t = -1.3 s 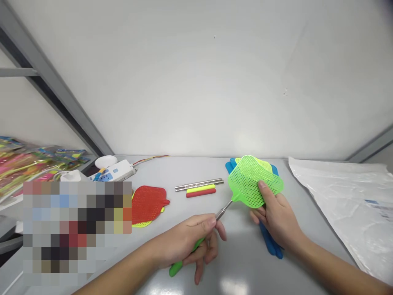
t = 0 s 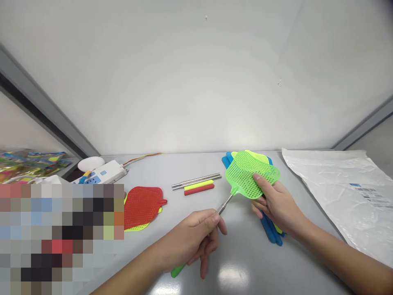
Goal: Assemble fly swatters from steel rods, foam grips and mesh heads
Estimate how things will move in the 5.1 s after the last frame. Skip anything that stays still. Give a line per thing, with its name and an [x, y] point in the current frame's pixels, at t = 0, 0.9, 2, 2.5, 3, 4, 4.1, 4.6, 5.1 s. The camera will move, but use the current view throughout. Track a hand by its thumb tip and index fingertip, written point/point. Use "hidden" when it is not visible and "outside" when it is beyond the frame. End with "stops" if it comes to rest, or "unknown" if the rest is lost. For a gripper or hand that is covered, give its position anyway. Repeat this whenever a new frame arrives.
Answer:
green fly swatter: [249, 176] [247, 177] outside hidden hidden hidden hidden hidden hidden
left hand: [218, 214]/[225, 235] [218, 215]/[209, 232] outside unknown
right hand: [255, 175]/[264, 195] [251, 179]/[261, 199] outside unknown

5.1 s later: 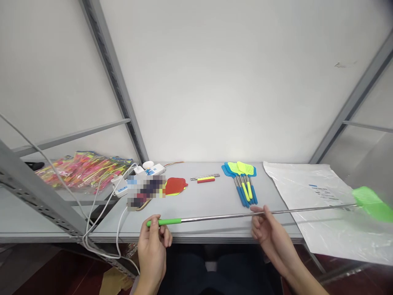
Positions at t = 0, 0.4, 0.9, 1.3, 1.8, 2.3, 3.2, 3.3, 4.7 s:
green fly swatter: [372, 204] outside [354, 204] [303, 204] [282, 210] [272, 199] [235, 160] [241, 155] [236, 165]
left hand: [157, 219]/[160, 217] [187, 225]/[188, 227] [178, 222]/[179, 224] [166, 223]/[170, 224] [193, 229]/[197, 228] [185, 225]/[188, 233] [219, 200]/[226, 214] [226, 196]/[233, 210] [199, 189]/[203, 182]
right hand: [265, 208]/[253, 209] [253, 213]/[236, 209] [278, 205]/[263, 200] [279, 201]/[264, 196] [260, 207]/[243, 204] [271, 204]/[268, 200] [221, 198]/[223, 198] [225, 190]/[228, 190] [212, 173]/[211, 176]

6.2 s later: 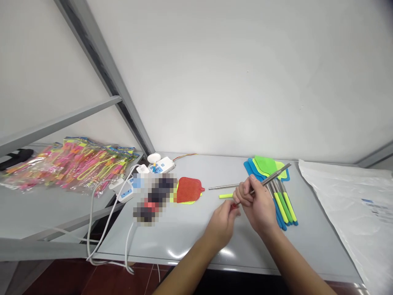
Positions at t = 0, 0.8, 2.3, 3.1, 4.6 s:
red mesh swatter head: [189, 189] [189, 189] [189, 189] [187, 192] [283, 202]
telescopic steel rod: [265, 181] [240, 193] [182, 198] [186, 196] [236, 221]
left hand: [235, 208]/[240, 209] [233, 209]/[241, 210] [186, 209]/[189, 225] [188, 210]/[194, 220] [227, 236]/[219, 248]
right hand: [251, 175]/[249, 193] [228, 197]/[221, 192] [231, 199]/[228, 198] [191, 193]/[196, 183] [280, 211]/[276, 211]

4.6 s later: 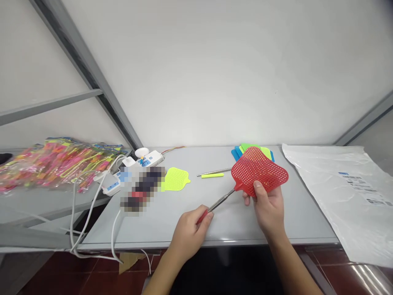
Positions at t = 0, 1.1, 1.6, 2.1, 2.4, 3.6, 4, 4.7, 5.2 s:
red mesh swatter head: [258, 172] [248, 174] [253, 176] [266, 138] [259, 137] [259, 158] [252, 166] [281, 157] [328, 150]
telescopic steel rod: [220, 201] [219, 203] [219, 200] [225, 152] [224, 157] [239, 182] [227, 196] [246, 184] [270, 181]
red foam grip: [202, 217] [203, 218] [203, 188] [204, 161] [206, 169] [216, 207] [209, 215] [203, 213] [202, 212]
left hand: [212, 215]/[205, 227] [210, 215]/[208, 226] [211, 210]/[211, 230] [214, 158]/[210, 165] [212, 164]/[208, 169] [234, 191]/[232, 202] [236, 182]/[240, 198] [242, 188]/[237, 202] [244, 195]/[234, 205]
right hand: [256, 181]/[254, 183] [248, 186]/[247, 201] [252, 185]/[254, 203] [259, 145]/[260, 162] [254, 148]/[265, 167] [242, 167]/[245, 186] [236, 176]/[222, 175] [250, 175]/[239, 185] [262, 180]/[251, 186]

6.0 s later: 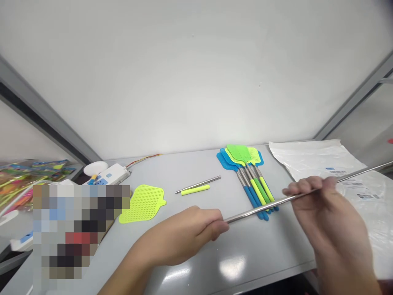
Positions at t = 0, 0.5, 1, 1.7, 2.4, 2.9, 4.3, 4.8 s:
red mesh swatter head: [391, 141] outside hidden hidden [369, 185] outside [288, 193] [277, 131]
telescopic steel rod: [295, 197] [311, 198] [326, 226] [313, 247] [273, 218] [271, 239] [236, 228] [280, 177]
red foam grip: hidden hidden [179, 250] [148, 278] [164, 255] [171, 271] [202, 251] hidden
left hand: [225, 221]/[215, 243] [230, 229]/[216, 244] [189, 264]/[184, 261] [146, 292]/[149, 289] [165, 257]/[167, 260] [176, 281]/[176, 286] [203, 261]/[201, 280] [253, 235]/[252, 223]
right hand: [326, 177]/[316, 189] [300, 191]/[290, 198] [377, 201]/[385, 210] [362, 214]/[377, 238] [301, 189]/[298, 191] [257, 224]/[233, 230] [284, 195]/[262, 182] [284, 199]/[275, 192]

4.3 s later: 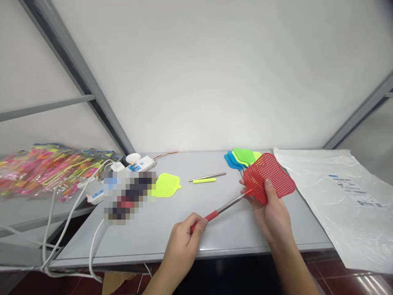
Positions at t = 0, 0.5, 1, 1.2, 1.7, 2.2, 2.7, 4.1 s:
red mesh swatter head: [269, 178] [269, 136] [253, 148] [248, 152] [251, 155] stops
telescopic steel rod: [231, 203] [272, 173] [263, 166] [259, 171] stops
red foam grip: [206, 220] hidden hidden hidden hidden [268, 193] stops
telescopic steel rod: [208, 177] [208, 177] [208, 177] [208, 177] [208, 177] [208, 177] [208, 177] [226, 149]
yellow foam grip: [204, 180] [204, 180] [204, 180] [204, 180] [204, 180] [204, 180] [207, 180] [218, 181]
left hand: [205, 220]/[203, 234] [243, 208]/[245, 204] [200, 193]/[203, 192] [202, 195]/[205, 195] [202, 195]/[205, 198] [200, 195]/[204, 198] [205, 181]/[206, 176] [224, 182]/[214, 186]
right hand: [266, 180]/[254, 173] [270, 186]/[267, 184] [266, 172]/[265, 167] [261, 174]/[259, 172] [264, 175]/[261, 179] [265, 178]/[262, 179] [245, 168]/[240, 167] [221, 158]/[221, 157]

